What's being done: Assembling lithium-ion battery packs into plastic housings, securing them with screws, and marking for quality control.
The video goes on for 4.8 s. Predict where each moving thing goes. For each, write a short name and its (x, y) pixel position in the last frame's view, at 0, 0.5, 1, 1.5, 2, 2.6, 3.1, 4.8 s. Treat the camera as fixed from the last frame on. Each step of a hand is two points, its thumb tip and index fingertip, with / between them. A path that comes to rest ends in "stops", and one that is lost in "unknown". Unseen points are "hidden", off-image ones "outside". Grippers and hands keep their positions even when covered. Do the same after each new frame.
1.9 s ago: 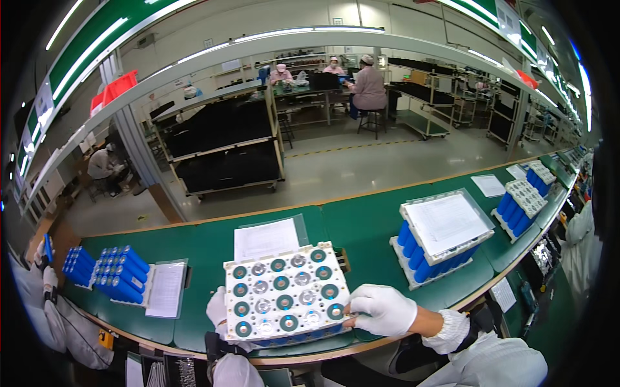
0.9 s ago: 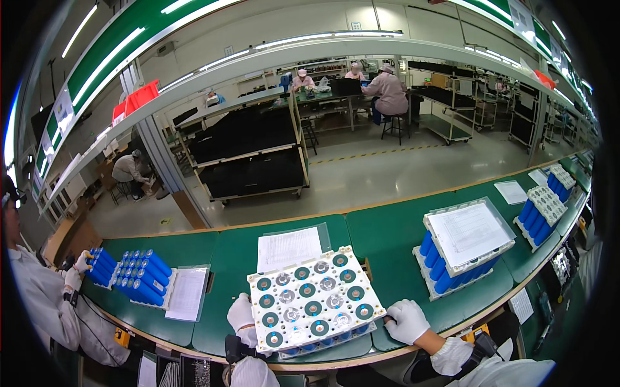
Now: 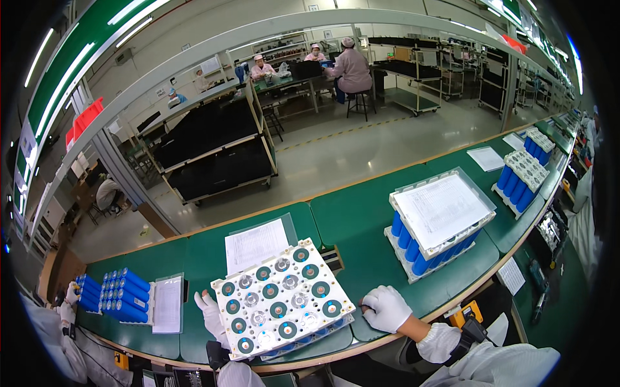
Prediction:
left hand: (209, 298)/(207, 290) (218, 300)/(213, 294) (223, 300)/(215, 293) (247, 296)/(239, 281) (321, 262)/(313, 245) (303, 263)/(294, 249) (199, 338)/(193, 326) (159, 378)/(161, 378)
right hand: (367, 309)/(365, 307) (368, 308)/(365, 307) (368, 306)/(366, 305) (364, 308)/(361, 304) (344, 306)/(344, 302) (329, 287)/(331, 283) (343, 283)/(342, 281) (350, 271)/(348, 270)

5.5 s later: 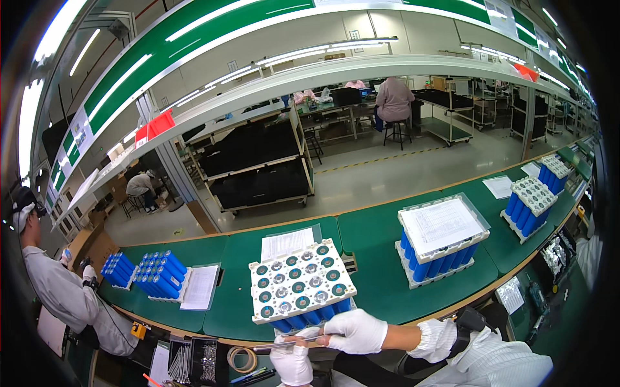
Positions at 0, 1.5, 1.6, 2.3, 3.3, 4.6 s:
long metal screw: (286, 343) (264, 293) (263, 295) hidden hidden hidden
long metal screw: (276, 346) (238, 298) (239, 299) (241, 299) (227, 316) hidden
left hand: (298, 337)/(295, 336) (249, 306)/(248, 306) (249, 305)/(247, 305) (250, 306)/(248, 308) (241, 316)/(249, 316) (254, 312)/(252, 312)
right hand: (319, 343)/(319, 338) (259, 282)/(255, 275) (258, 284)/(253, 277) (276, 302)/(278, 296) (272, 305)/(274, 300) (328, 283)/(327, 280)

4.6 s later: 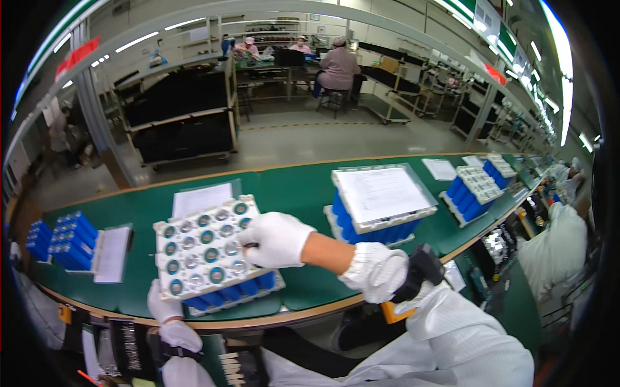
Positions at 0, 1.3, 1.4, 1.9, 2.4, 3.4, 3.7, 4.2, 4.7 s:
left hand: (170, 283)/(168, 283) (164, 282)/(162, 280) (181, 275)/(180, 264) (335, 247)/(337, 234) (322, 256)/(322, 248) (162, 284)/(161, 291) (144, 278)/(166, 279) (166, 286)/(181, 285) (167, 287)/(183, 272)
right hand: (250, 251)/(249, 248) (249, 253)/(249, 247) (268, 251)/(265, 243) (307, 263)/(309, 259) (307, 268)/(308, 262) (306, 277)/(307, 272) (293, 255)/(299, 242) (268, 253)/(269, 266) (272, 258)/(273, 269)

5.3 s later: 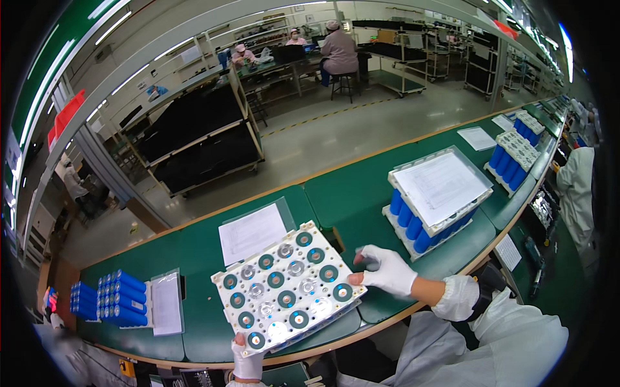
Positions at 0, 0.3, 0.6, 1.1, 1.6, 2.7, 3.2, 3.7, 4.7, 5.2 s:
blue-cell battery pack in white housing: (287, 292) (281, 290) (282, 289) (284, 291) (286, 296) (282, 302) (290, 305) (288, 303) (289, 295) (290, 293)
left hand: (238, 333)/(248, 308) (235, 334)/(246, 306) (236, 335)/(245, 305) (235, 332)/(245, 307) (236, 328)/(248, 308) (223, 336)/(229, 322) (221, 335)/(229, 324) (222, 335)/(232, 326) (228, 329)/(236, 307) (231, 326)/(243, 303)
right hand: (350, 277)/(360, 269) (341, 321)/(337, 299) (335, 323)/(332, 302) (329, 262)/(328, 257) (299, 262)/(300, 258) (341, 313)/(342, 316) (349, 324)/(343, 321) (350, 312)/(344, 313) (351, 305)/(346, 309) (353, 298)/(346, 304)

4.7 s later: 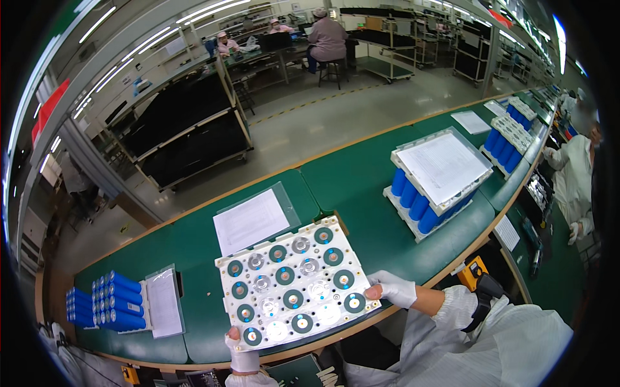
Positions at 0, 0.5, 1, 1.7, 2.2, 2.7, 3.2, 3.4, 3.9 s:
blue-cell battery pack in white housing: (294, 285) (294, 283) (291, 286) (294, 295) (287, 275) (296, 268) (295, 276) (296, 283) (296, 283)
left hand: (231, 326)/(236, 303) (234, 323)/(243, 298) (226, 319)/(240, 296) (210, 314)/(228, 286) (216, 225)/(214, 221) (236, 210)/(233, 211) (266, 206)/(254, 215) (205, 233)/(197, 234) (221, 386)/(215, 386)
right hand: (359, 292)/(352, 296) (360, 284)/(351, 291) (351, 287)/(346, 298) (344, 282)/(352, 306) (312, 300)/(287, 334) (342, 292)/(331, 332) (335, 303)/(330, 336) (372, 305)/(369, 317) (403, 256)/(409, 256)

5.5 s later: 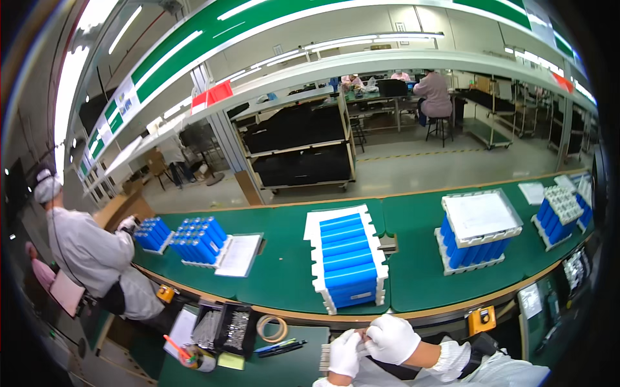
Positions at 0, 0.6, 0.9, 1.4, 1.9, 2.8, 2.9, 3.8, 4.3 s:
small metal nut: (362, 335) (322, 281) (326, 273) (334, 278) (335, 282) hidden hidden hidden hidden
left hand: (359, 334)/(367, 329) (321, 284)/(320, 281) (327, 276)/(324, 273) (333, 284)/(331, 277) (333, 289)/(333, 283) (334, 290)/(333, 282) (334, 290)/(333, 282) (354, 316)/(358, 321) (349, 321)/(356, 314)
right hand: (368, 337)/(375, 336) (434, 292)/(436, 292) (435, 293)/(438, 293) (435, 295)/(437, 295) (436, 296)/(438, 296) (437, 296)/(439, 295) (437, 295)/(439, 295) (358, 316)/(350, 310) (379, 305)/(377, 301)

